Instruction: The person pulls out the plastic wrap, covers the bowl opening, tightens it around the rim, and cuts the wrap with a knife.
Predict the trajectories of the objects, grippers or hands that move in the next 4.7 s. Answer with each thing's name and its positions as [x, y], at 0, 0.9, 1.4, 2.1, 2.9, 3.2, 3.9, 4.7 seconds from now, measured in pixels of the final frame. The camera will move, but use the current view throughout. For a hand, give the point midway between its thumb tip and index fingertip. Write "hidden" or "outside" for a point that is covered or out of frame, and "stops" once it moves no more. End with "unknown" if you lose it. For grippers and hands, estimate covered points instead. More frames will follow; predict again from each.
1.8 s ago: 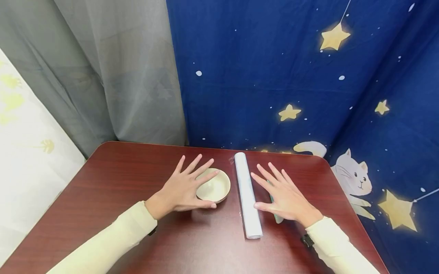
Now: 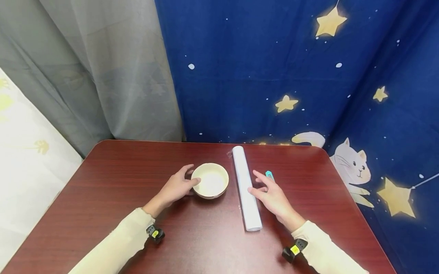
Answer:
cream ceramic bowl: [210, 181] [209, 181] [211, 186] [218, 196] [228, 206] stops
roll of plastic wrap: [246, 188] [248, 187] [248, 183] [244, 174] [233, 170] [232, 169] [227, 171] [222, 172]
teal utility knife: [271, 179] [271, 179] [271, 179] [271, 179] [275, 183] [275, 182] [269, 183] [263, 182]
left hand: [193, 173] [194, 176] [197, 178] [204, 187] [214, 193] stops
right hand: [248, 180] [244, 188] [248, 184] [247, 175] [239, 169] [238, 168] [233, 167] [228, 168]

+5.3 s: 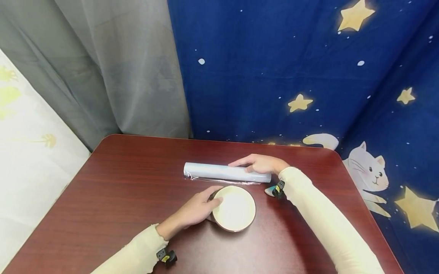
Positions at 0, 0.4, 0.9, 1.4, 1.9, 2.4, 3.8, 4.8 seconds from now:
left hand: [219, 193] [201, 183] [199, 177] [199, 173] [200, 169] [200, 165] [200, 143] [201, 131]
right hand: [233, 168] [232, 167] [241, 165] [246, 176] [245, 178] [254, 170] [259, 150] [266, 138]

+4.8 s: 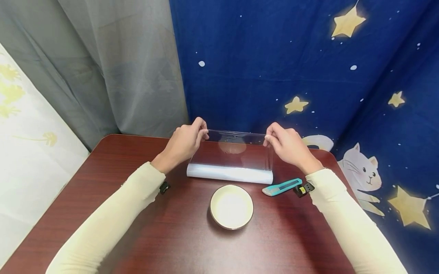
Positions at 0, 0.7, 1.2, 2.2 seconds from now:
left hand: [201, 131] [201, 120] [202, 114] [202, 112]
right hand: [264, 138] [266, 128] [267, 123] [272, 122]

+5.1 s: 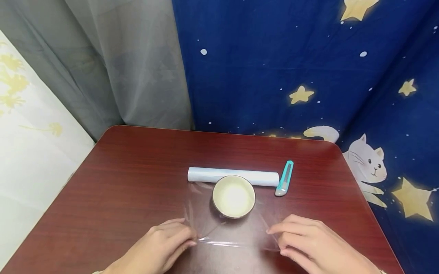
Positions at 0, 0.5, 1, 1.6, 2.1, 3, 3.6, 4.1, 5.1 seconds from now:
left hand: [192, 244] [194, 251] [194, 246] [213, 208] [228, 198] [226, 195] [220, 190] [221, 186] [220, 175]
right hand: [272, 251] [268, 254] [265, 246] [250, 215] [237, 198] [240, 201] [244, 201] [246, 196] [249, 183]

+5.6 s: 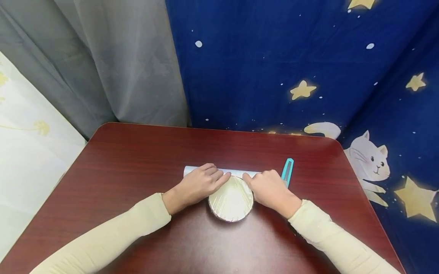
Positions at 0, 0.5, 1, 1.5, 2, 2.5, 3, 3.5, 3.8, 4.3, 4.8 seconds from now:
cream ceramic bowl: [230, 199] [231, 199] [231, 199] [231, 199] [232, 199] [232, 200] [231, 200] [230, 198] [229, 193] [228, 185] [227, 180]
roll of plastic wrap: [231, 174] [231, 174] [231, 174] [231, 174] [231, 176] [231, 175] [231, 175] [233, 175] [234, 172] [238, 168] [243, 168]
left hand: [220, 175] [211, 170] [190, 177] [203, 200] [212, 202] [213, 202] [213, 202] [212, 200] [211, 196] [207, 184] [207, 175]
right hand: [248, 182] [252, 186] [262, 178] [255, 166] [253, 176] [255, 179] [254, 180] [255, 181] [256, 179] [257, 180] [258, 184]

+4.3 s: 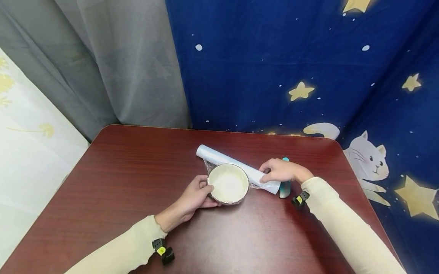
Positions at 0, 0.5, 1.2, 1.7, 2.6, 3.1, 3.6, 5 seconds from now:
cream ceramic bowl: [228, 184] [227, 180] [228, 174] [227, 173] [227, 170] [225, 169] [220, 170] [215, 169]
roll of plastic wrap: [237, 168] [242, 168] [249, 169] [253, 170] [256, 171] [256, 171] [257, 172] [259, 175]
left hand: [208, 184] [208, 175] [209, 166] [210, 161] [209, 156] [209, 155] [205, 155] [200, 153]
right hand: [257, 180] [258, 184] [256, 189] [258, 191] [256, 190] [259, 186] [257, 186] [254, 179]

